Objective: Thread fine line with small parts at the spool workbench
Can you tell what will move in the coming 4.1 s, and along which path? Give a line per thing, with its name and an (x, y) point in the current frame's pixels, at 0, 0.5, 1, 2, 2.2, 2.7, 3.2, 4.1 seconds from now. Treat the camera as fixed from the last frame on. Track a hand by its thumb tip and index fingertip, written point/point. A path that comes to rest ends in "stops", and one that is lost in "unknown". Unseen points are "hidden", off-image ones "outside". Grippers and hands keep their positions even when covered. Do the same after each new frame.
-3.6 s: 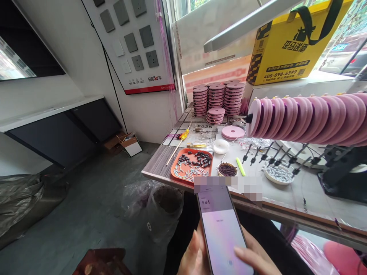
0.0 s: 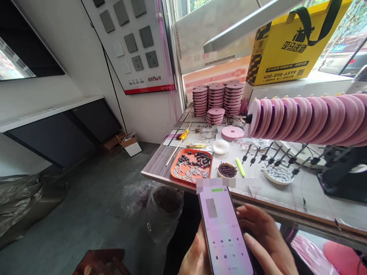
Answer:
smartphone: (224, 231) (235, 235) (239, 237) (220, 228) stops
left hand: (194, 231)/(220, 210) (211, 251)/(238, 217) (214, 257)/(243, 218) (192, 225)/(216, 209) (192, 227)/(217, 210) (192, 228)/(217, 210) (192, 227)/(217, 208) (193, 226)/(220, 206)

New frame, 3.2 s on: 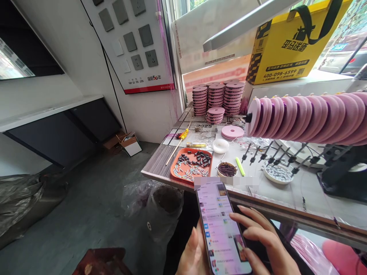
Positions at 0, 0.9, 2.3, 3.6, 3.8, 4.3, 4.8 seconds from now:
left hand: (192, 226)/(217, 207) (193, 225)/(220, 205) (193, 230)/(219, 210) (191, 231)/(218, 210) (193, 231)/(222, 214) (194, 232)/(221, 212) (194, 233)/(220, 210)

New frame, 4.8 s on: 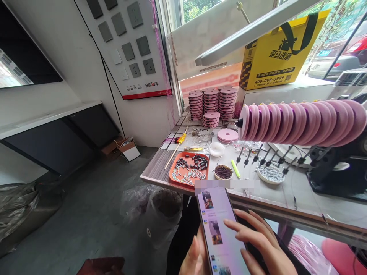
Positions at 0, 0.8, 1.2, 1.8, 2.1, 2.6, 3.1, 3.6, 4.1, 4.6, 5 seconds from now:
smartphone: (220, 233) (229, 233) stops
left hand: (192, 234)/(217, 212) (201, 244)/(226, 216) unknown
right hand: (242, 244)/(236, 239) (240, 243)/(234, 235) (244, 239)/(237, 230) (252, 242)/(248, 236) (258, 243)/(256, 237) (260, 242)/(258, 236) (262, 241)/(259, 235) (261, 242)/(259, 236) (261, 240)/(261, 236) (263, 243)/(262, 238) (262, 244)/(261, 239)

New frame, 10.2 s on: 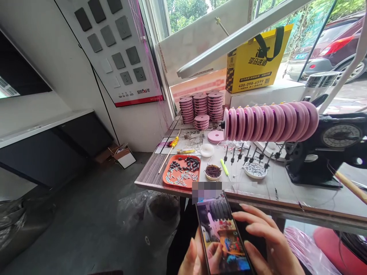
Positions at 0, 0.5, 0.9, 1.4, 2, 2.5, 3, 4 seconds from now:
smartphone: (220, 233) (221, 232) (221, 229) (222, 230) (221, 228) (222, 230) (222, 230) (226, 229)
left hand: (195, 234)/(214, 223) (195, 233)/(214, 222) (194, 232)/(213, 221) (197, 234)/(213, 224) (198, 234)/(216, 223) (193, 235)/(215, 224) (195, 236)/(216, 223) (200, 240)/(225, 220)
right hand: (248, 238)/(244, 232) (253, 235)/(246, 230) (250, 233)/(243, 229) (240, 231)/(232, 225) (239, 232)/(232, 226) (239, 233)/(230, 227) (238, 232)/(230, 228) (239, 231)/(234, 222)

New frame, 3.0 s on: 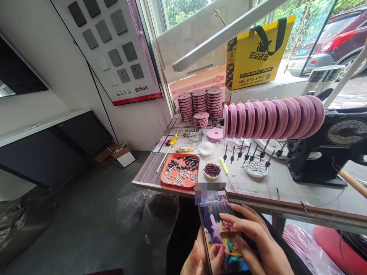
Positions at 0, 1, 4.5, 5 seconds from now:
smartphone: (221, 232) (225, 233) (145, 164) (155, 159)
left hand: (193, 238)/(215, 224) (197, 244)/(225, 222) (170, 153)/(170, 148) (253, 164)/(258, 162)
right hand: (238, 234)/(229, 230) (239, 234)/(234, 223) unknown

